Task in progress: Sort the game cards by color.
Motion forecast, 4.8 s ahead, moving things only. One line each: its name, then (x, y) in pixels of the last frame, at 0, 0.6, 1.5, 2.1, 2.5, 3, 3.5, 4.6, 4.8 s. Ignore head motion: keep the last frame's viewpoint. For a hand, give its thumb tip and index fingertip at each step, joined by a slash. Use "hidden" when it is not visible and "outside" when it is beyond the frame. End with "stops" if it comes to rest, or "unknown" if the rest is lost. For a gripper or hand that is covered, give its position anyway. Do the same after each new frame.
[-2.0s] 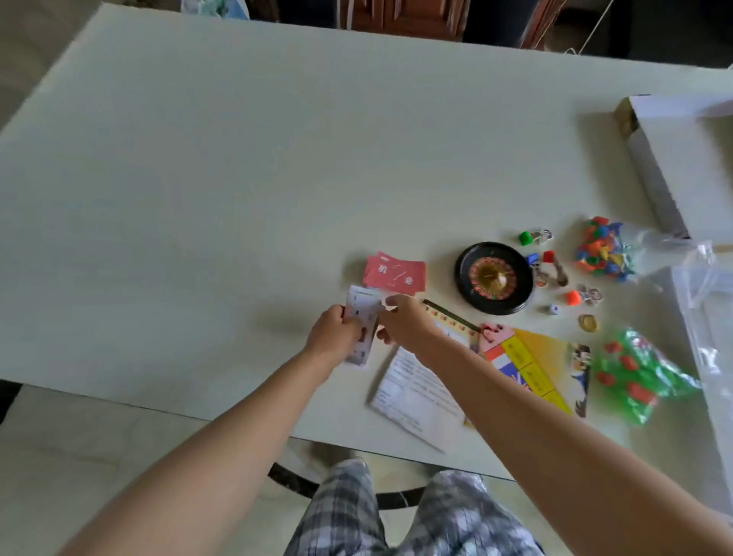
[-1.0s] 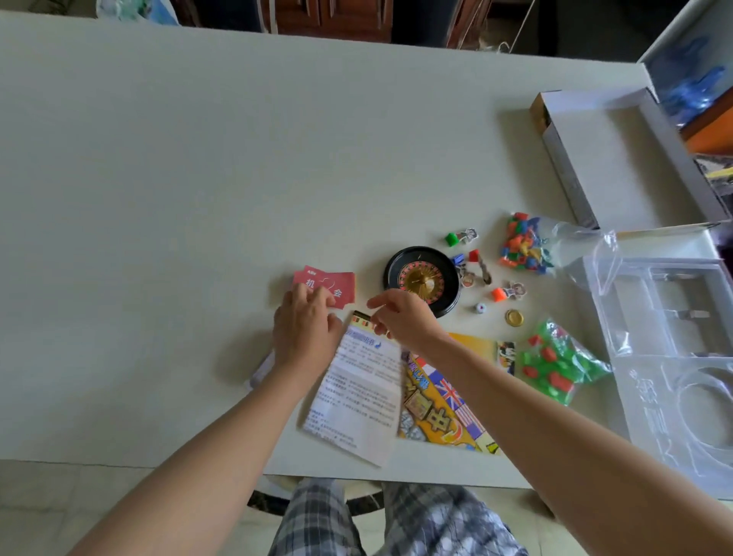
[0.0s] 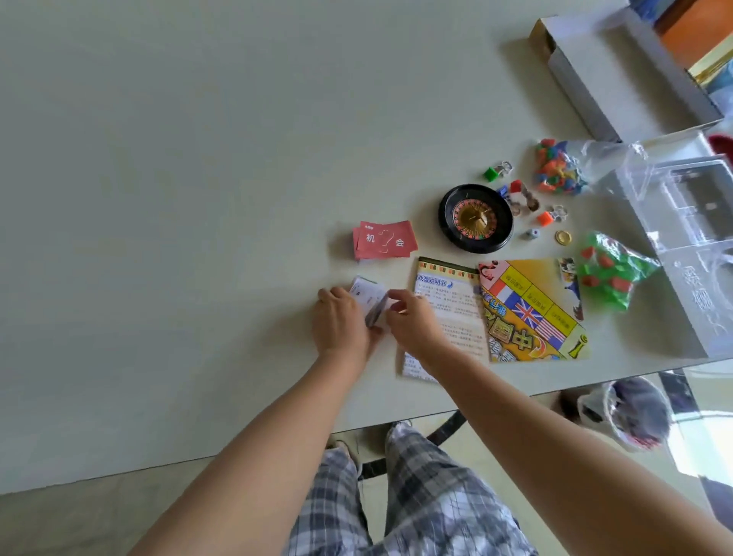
stack of mixed play money: (368, 300) (372, 298) (356, 300) (348, 309) (344, 308) (316, 310) (308, 311) (345, 324) (345, 325)
left hand: (380, 320)/(339, 297) (374, 322)/(344, 300) (379, 309)/(380, 306) (366, 321)/(368, 313) (367, 316)/(368, 306) (324, 312)/(350, 310) (323, 317)/(337, 316) (340, 325)/(341, 324) (336, 331)/(345, 326)
right hand: (393, 309)/(386, 293) (406, 305)/(395, 287) (374, 297)/(363, 305) (362, 304)/(351, 312) (361, 303)/(348, 313) (378, 295)/(370, 303) (380, 299)/(376, 317) (349, 321)/(344, 318) (344, 314)/(338, 312)

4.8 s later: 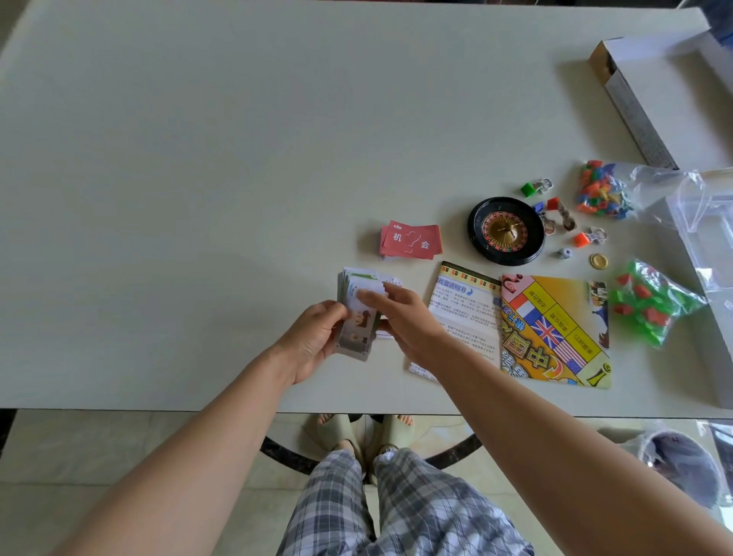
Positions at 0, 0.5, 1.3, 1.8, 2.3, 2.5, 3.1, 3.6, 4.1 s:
stack of mixed play money: (359, 312) (317, 308) (221, 310) (216, 306) (293, 303) (307, 303) (259, 303) outside outside
gray play bill: (360, 315) (341, 315) (257, 324) (246, 317) (375, 304) (380, 307) (385, 311) stops
blue play bill: hidden hidden hidden hidden (304, 304) (319, 303) (280, 296) (82, 311) (67, 320)
left hand: (350, 316)/(360, 314) (326, 316)/(336, 307) (236, 324)/(242, 305) (233, 316)/(238, 301) (307, 307)/(306, 294) (324, 308)/(319, 293) (274, 308)/(273, 294) (16, 338)/(1, 323) (1, 337)/outside
right hand: (358, 300)/(354, 299) (330, 309)/(334, 302) (245, 311)/(247, 306) (236, 306)/(247, 307) (375, 304)/(384, 292) (382, 303)/(405, 278) (282, 297)/(293, 303) (86, 318)/(84, 322) (71, 319)/(93, 305)

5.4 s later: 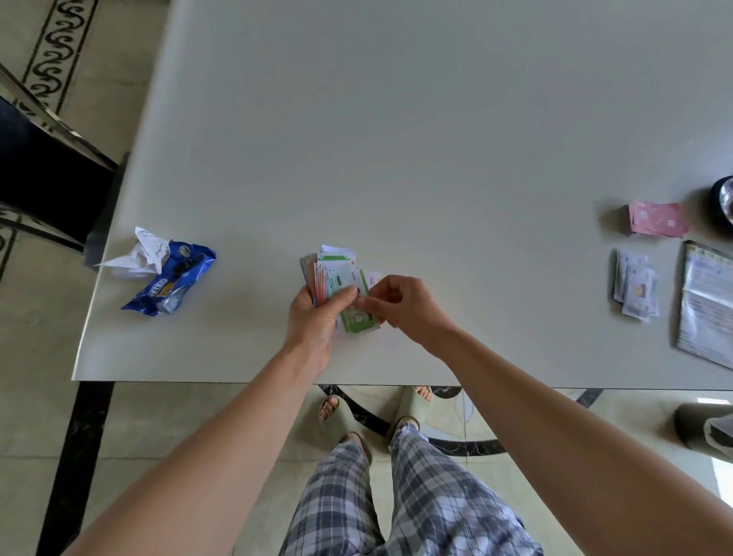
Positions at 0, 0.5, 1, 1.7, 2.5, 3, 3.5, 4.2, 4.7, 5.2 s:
stack of mixed play money: (336, 289) (347, 294) (373, 288) (423, 290) (460, 284) (485, 283) (508, 283) (539, 279) (587, 261) (581, 254)
green play bill: (355, 302) (406, 297) stops
teal play bill: hidden (360, 300) (431, 289) hidden hidden hidden (448, 297) stops
red play bill: hidden hidden (382, 299) (465, 293) (486, 296) stops
purple play bill: hidden hidden hidden (432, 299) (505, 281) (528, 303) stops
indigo play bill: hidden hidden hidden hidden (469, 297) (506, 299) (564, 300) (565, 311) stops
gray play bill: hidden hidden hidden hidden hidden hidden (500, 293) (561, 281) (616, 287) (636, 283)
blue play bill: hidden hidden hidden hidden hidden hidden hidden (579, 292) (632, 267) (638, 269)
left hand: (357, 292)/(348, 279) (367, 300)/(357, 282) (385, 291)/(382, 278) (436, 297)/(437, 285) (469, 290)/(469, 278) (503, 288)/(492, 274) (516, 287)/(513, 274) (544, 286)/(547, 274) (597, 269)/(594, 255) (595, 249)/(598, 245)
right hand: (354, 302)/(369, 306) (408, 296)/(426, 306) (431, 290)/(445, 301) (466, 299)/(475, 305) (499, 292)/(522, 300) (519, 286)/(525, 297) (559, 301)/(577, 310) (582, 287)/(586, 295) (636, 284)/(658, 288) (605, 248)/(607, 249)

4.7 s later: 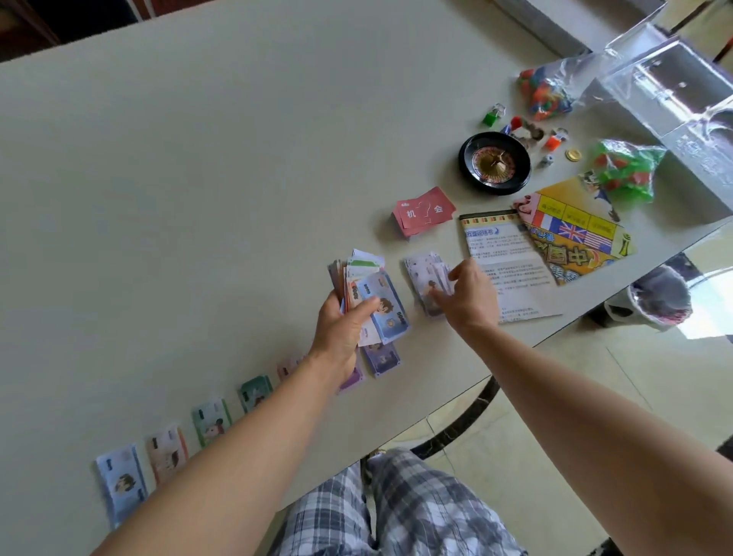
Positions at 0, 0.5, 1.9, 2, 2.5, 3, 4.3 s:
stack of mixed play money: (366, 298) (356, 297) (41, 554) (40, 553) (81, 506) (98, 500) (192, 436)
blue play bill: (384, 305) (385, 308) (130, 476) (132, 475) (128, 479) (122, 485) (122, 485)
orange play bill: hidden (366, 328) (76, 551) (76, 549) (145, 471) (179, 455) hidden
green play bill: hidden hidden hidden hidden (117, 488) (133, 480) hidden
left hand: (378, 302)/(371, 288) (361, 289)/(369, 278) (55, 544)/(41, 533) (54, 542)/(41, 531) (103, 508)/(95, 494) (120, 497)/(108, 483) (208, 440)/(201, 423)
right hand: (432, 284)/(451, 277) (369, 284)/(374, 282) (141, 453)/(138, 450) (142, 452)/(141, 446) (138, 469)/(156, 456) (176, 448)/(194, 443) (252, 404)/(271, 401)

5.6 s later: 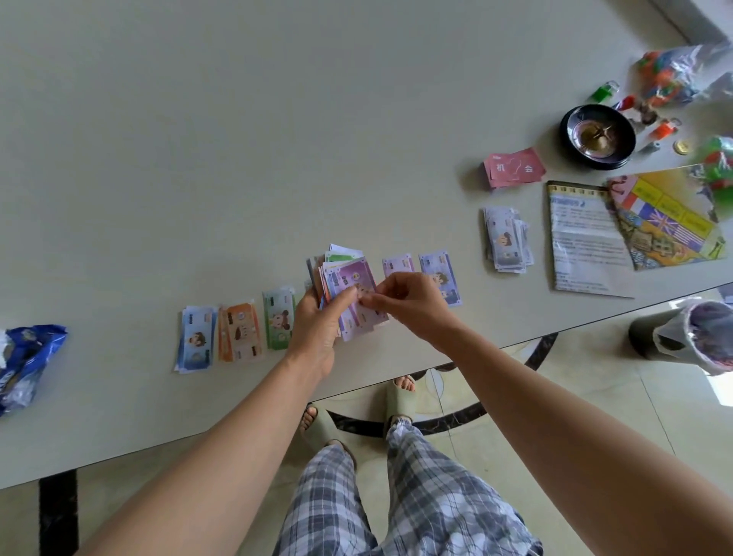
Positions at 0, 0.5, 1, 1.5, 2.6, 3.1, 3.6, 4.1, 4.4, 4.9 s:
stack of mixed play money: (344, 291) (353, 284) (381, 270) (410, 264) (409, 238) (211, 314) (130, 356) (158, 344) (178, 336) (214, 317)
purple play bill: (357, 292) (398, 284) (405, 283) stops
indigo play bill: hidden (361, 287) (433, 268) (439, 279) stops
gray play bill: hidden hidden (387, 274) (424, 268) (517, 237) stops
blue play bill: hidden hidden hidden hidden (440, 229) (275, 276) (209, 331) (193, 337) stops
orange play bill: hidden hidden hidden hidden (417, 243) (229, 316) (152, 356) (223, 331) (241, 331) hidden
green play bill: hidden hidden hidden hidden hidden hidden hidden (160, 352) (182, 343) (255, 313)
left hand: (356, 293)/(352, 284) (370, 285)/(359, 274) (393, 273)/(384, 263) (425, 264)/(409, 254) (416, 239)/(422, 233) (225, 317)/(222, 300) (149, 358)/(139, 345) (173, 345)/(171, 333) (193, 340)/(188, 327) (226, 323)/(224, 309)
right hand: (361, 298)/(374, 303) (398, 278)/(418, 284) (433, 276)/(451, 280) (440, 263)/(442, 274) (447, 224)/(459, 233) (280, 278)/(288, 285) (207, 334)/(221, 335) (225, 322)/(238, 332) (250, 320)/(262, 327) (265, 314)/(276, 317)

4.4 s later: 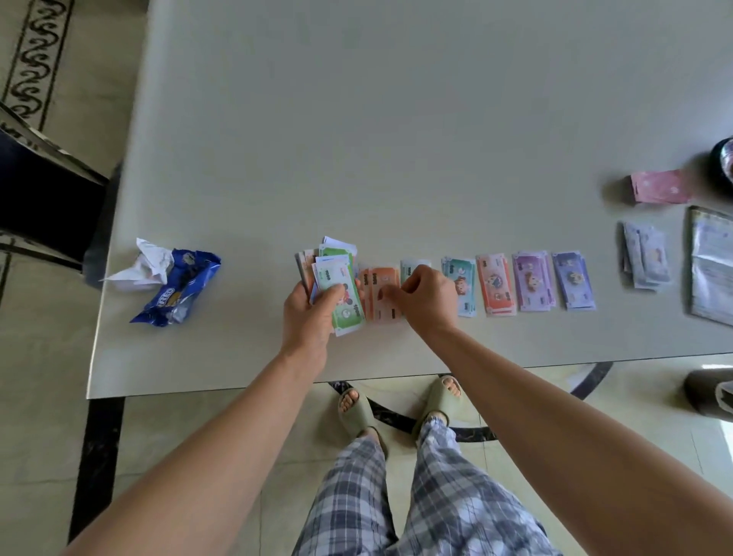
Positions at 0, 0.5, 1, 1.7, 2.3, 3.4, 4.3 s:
stack of mixed play money: (331, 285) (364, 274) (372, 271) (361, 276) (405, 265) (446, 260) (477, 261)
green play bill: (339, 292) (407, 278) (402, 279) (416, 289) hidden hidden (402, 289)
teal play bill: hidden hidden hidden (379, 284) (467, 278) (475, 282) (475, 282)
red play bill: hidden (372, 284) (370, 271) (350, 271) (410, 277) (494, 279) (510, 281)
purple play bill: hidden hidden hidden hidden hidden (459, 269) (539, 275)
left hand: (343, 292)/(342, 279) (372, 282)/(377, 269) (381, 276)/(386, 262) (369, 284)/(364, 270) (424, 272)/(417, 260) (468, 269)/(454, 255) (487, 271)/(486, 258)
right hand: (389, 284)/(406, 293) (415, 281)/(425, 285) (415, 281)/(418, 285) (421, 288)/(439, 284) (465, 281)/(477, 287) (500, 280)/(515, 271) (531, 284)/(543, 290)

